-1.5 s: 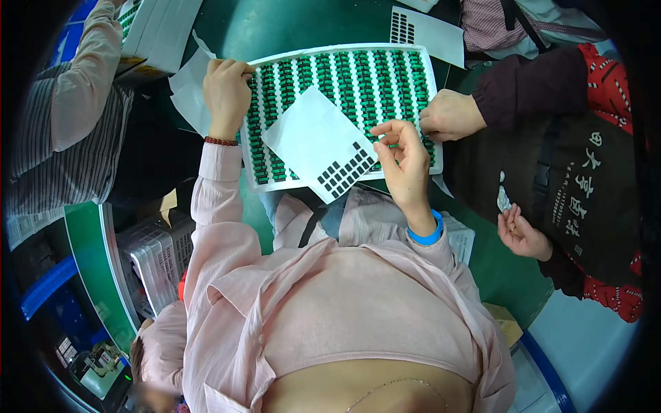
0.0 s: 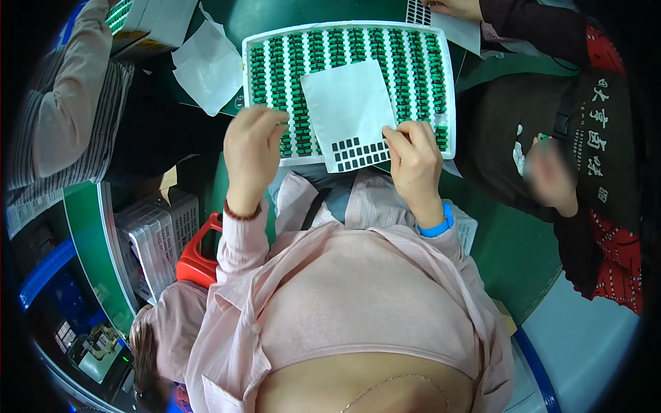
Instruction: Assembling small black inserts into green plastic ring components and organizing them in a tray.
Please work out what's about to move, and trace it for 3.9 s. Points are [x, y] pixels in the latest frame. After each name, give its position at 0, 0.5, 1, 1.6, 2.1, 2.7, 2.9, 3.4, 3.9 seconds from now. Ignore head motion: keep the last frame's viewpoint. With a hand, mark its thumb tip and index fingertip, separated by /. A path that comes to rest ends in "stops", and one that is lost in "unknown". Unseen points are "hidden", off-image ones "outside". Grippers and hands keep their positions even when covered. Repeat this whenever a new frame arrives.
green plastic ring: hidden hidden [341, 141] [358, 142] [355, 141] [247, 49] [248, 47] [254, 51] hidden
left hand: [282, 125]/[285, 114] [282, 155]/[281, 154] [325, 138]/[329, 133] [349, 142]/[355, 136] [353, 148]/[355, 137] [248, 43]/[253, 41] [247, 43]/[251, 42] [247, 54]/[253, 48] [263, 110]/[265, 99]
right hand: [391, 140]/[389, 130] [389, 139]/[389, 133] [386, 138]/[391, 135] [366, 141]/[368, 143] [362, 145]/[374, 134] [391, 138]/[393, 127] [398, 137]/[400, 125] [400, 136]/[399, 128] [389, 147]/[388, 143]

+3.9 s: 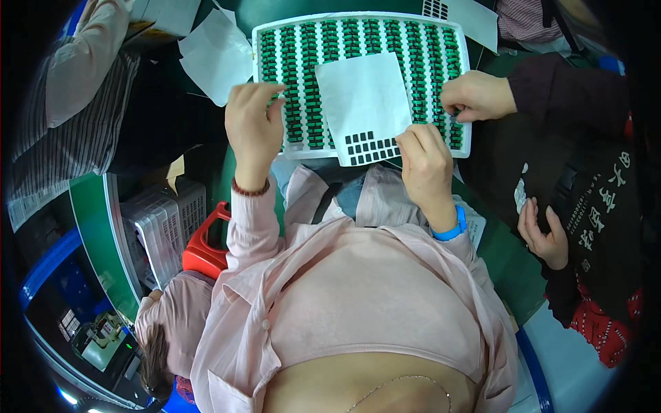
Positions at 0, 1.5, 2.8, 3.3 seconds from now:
left hand: [277, 99]/[279, 89] [366, 148]/[371, 142] [295, 153]/[300, 149] [295, 149]/[298, 146]
right hand: [403, 145]/[403, 141] [384, 149]/[384, 149] [405, 140]/[406, 127] [385, 145]/[381, 136]

